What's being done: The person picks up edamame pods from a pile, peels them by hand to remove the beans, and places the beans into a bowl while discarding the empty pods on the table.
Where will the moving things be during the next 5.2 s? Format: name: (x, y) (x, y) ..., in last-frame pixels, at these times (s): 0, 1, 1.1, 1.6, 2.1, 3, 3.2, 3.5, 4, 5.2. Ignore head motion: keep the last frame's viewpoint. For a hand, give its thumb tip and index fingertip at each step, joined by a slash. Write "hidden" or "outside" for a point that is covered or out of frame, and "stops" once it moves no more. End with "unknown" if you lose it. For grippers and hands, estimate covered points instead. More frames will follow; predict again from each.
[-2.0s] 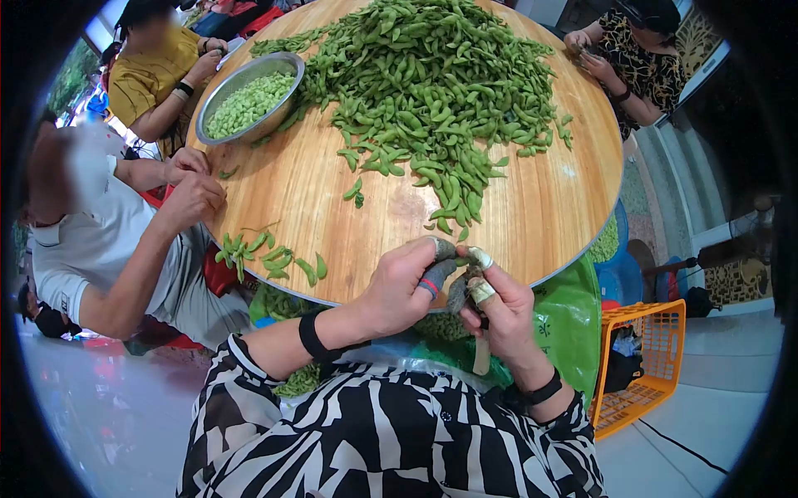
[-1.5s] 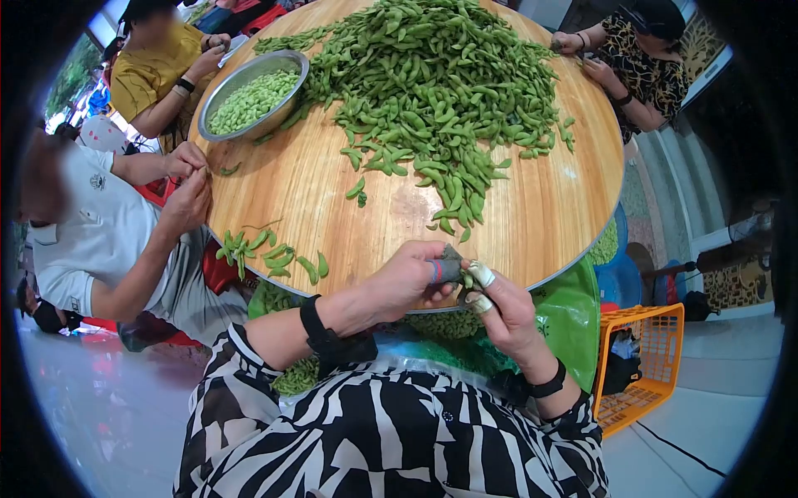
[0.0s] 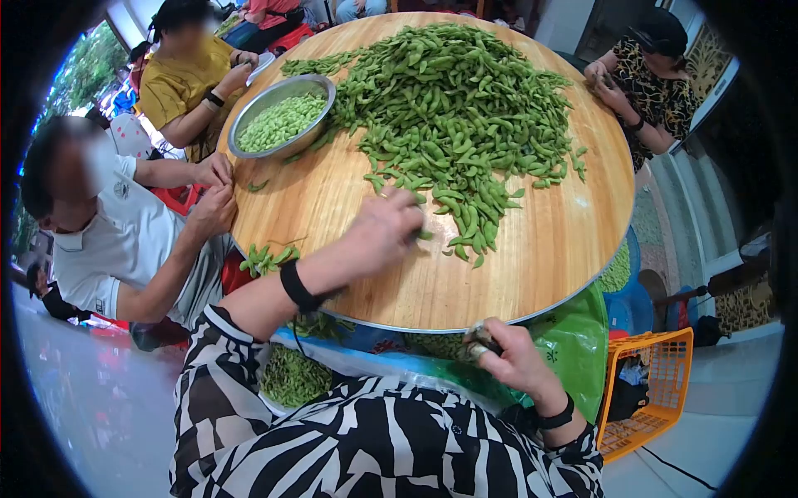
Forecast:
small knife with pale handle: (487, 345) (511, 358) (510, 353) (495, 344) (495, 344) (492, 352) (494, 348) (501, 343) (506, 354) (503, 355)
green edamame pod: hidden hidden (448, 203) (492, 273) (490, 280) (480, 289) (488, 290) (491, 307) hidden (323, 215)
left hand: (411, 237)/(414, 228) (443, 208)/(448, 195) (441, 209)/(440, 199) (480, 278)/(483, 276) (478, 288)/(486, 276) (471, 303)/(470, 294) (468, 297)/(468, 305) (473, 317)/(474, 320) (486, 329)/(497, 312) (438, 213)/(431, 204)
right hand: (478, 352)/(473, 339) (511, 326)/(492, 318) (512, 321)/(491, 308) (503, 303)/(487, 274) (500, 302)/(483, 279) (492, 309)/(474, 287) (491, 312)/(478, 297) (500, 310)/(493, 307) (508, 323)/(492, 324) (508, 317)/(484, 305)

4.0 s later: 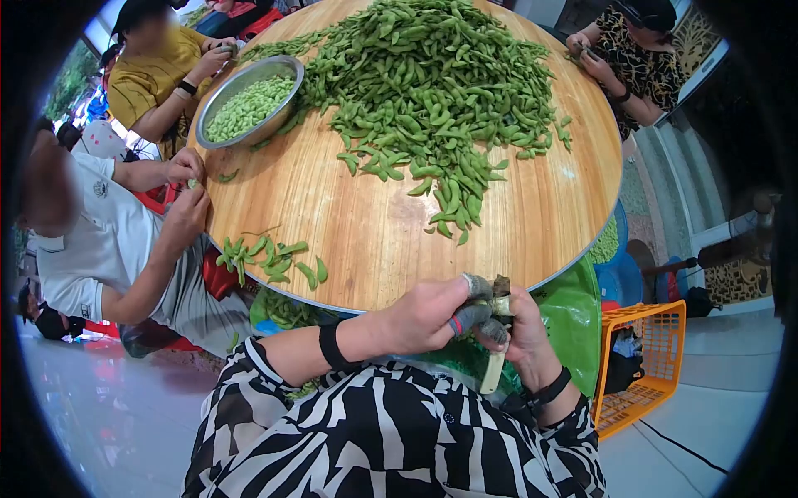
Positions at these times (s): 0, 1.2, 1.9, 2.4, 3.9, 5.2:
small knife with pale handle: (497, 336) (495, 337) (482, 333) (479, 333) (500, 315) (490, 311)
green edamame pod: hidden hidden (470, 258) (467, 264) (479, 278) hidden
left hand: (475, 311)/(486, 293) (417, 189)/(410, 180) (453, 272)/(457, 252) (456, 275)/(462, 256) (462, 279)/(463, 280) (464, 314)/(456, 318)
right hand: (498, 304)/(481, 305) (497, 296)/(472, 285) (485, 284)/(464, 254) (481, 286)/(463, 257) (482, 289)/(491, 258) (479, 316)/(481, 307)

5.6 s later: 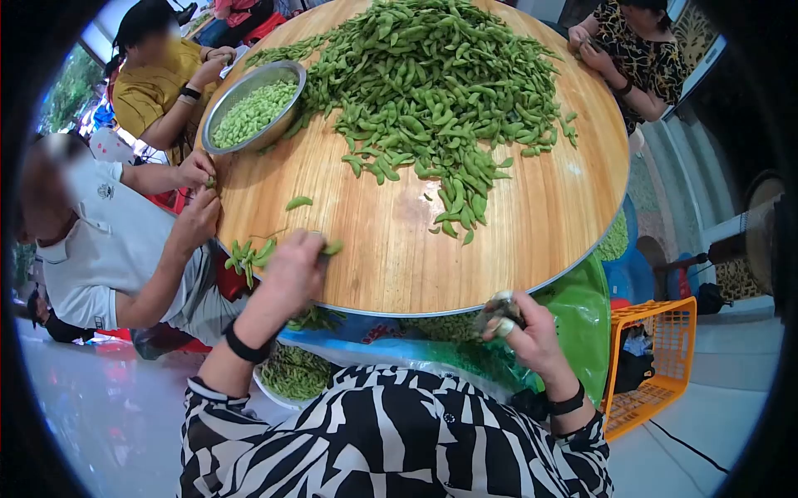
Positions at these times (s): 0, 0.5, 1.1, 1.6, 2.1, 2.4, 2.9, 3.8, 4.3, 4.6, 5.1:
small knife with pale handle: (505, 312) (504, 336) (493, 319) (477, 324) (482, 323) (489, 316) (504, 327) (498, 338) (497, 337) (491, 317) (504, 297)
green edamame pod: (332, 248) (336, 232) stops
green edamame pod: hidden hidden (460, 227) (466, 257) (469, 259) (472, 272) (488, 297) hidden hidden hidden hidden
green edamame pod: hidden hidden hidden hidden hidden hidden hidden (487, 280) (482, 281) (478, 296) (398, 254)
left hand: (330, 260)/(326, 249) (459, 198)/(452, 192) (441, 238)/(444, 223) (454, 258)/(455, 226) (450, 266)/(457, 229) (454, 259)/(460, 234) (480, 287)/(485, 260) (477, 289)/(476, 255) (472, 286)/(467, 250) (468, 285)/(470, 264) (369, 240)/(380, 227)
right hand: (495, 317)/(492, 306) (505, 302)/(486, 298) (503, 270)/(481, 249) (483, 275)/(466, 245) (478, 280)/(468, 248) (480, 295)/(470, 264) (497, 302)/(493, 284) (499, 301)/(484, 273) (491, 301)/(478, 272) (485, 312)/(480, 282) (498, 300)/(501, 282)

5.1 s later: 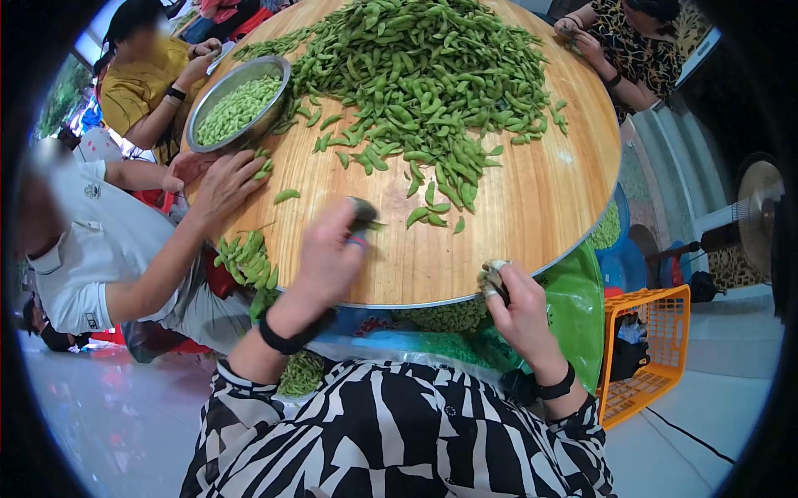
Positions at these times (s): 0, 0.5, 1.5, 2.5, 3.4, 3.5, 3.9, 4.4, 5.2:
small knife with pale handle: (497, 286) (488, 271) (488, 318) (501, 310) (499, 320) (493, 321) (491, 321) (492, 307) (503, 312)
green edamame pod: (388, 244) (313, 207) stops
green edamame pod: hidden hidden (471, 259) (477, 293) (376, 233) stops
green edamame pod: hidden hidden hidden hidden (464, 252) (472, 259) (470, 263) (479, 276) (480, 290)
left hand: (358, 232)/(369, 218) (413, 223)/(418, 209) (462, 265)/(472, 255) (458, 291)/(466, 285) (454, 262)/(457, 237) (461, 269)/(463, 239) (454, 267)/(455, 241) (471, 271)/(470, 261) (467, 299)/(476, 273)
right hand: (491, 289)/(493, 271) (484, 277)/(489, 261) (486, 283)/(473, 248) (491, 312)/(488, 286) (500, 279)/(479, 253) (494, 277)/(471, 251) (484, 280)/(466, 255) (489, 293)/(481, 264) (485, 302)/(483, 294)

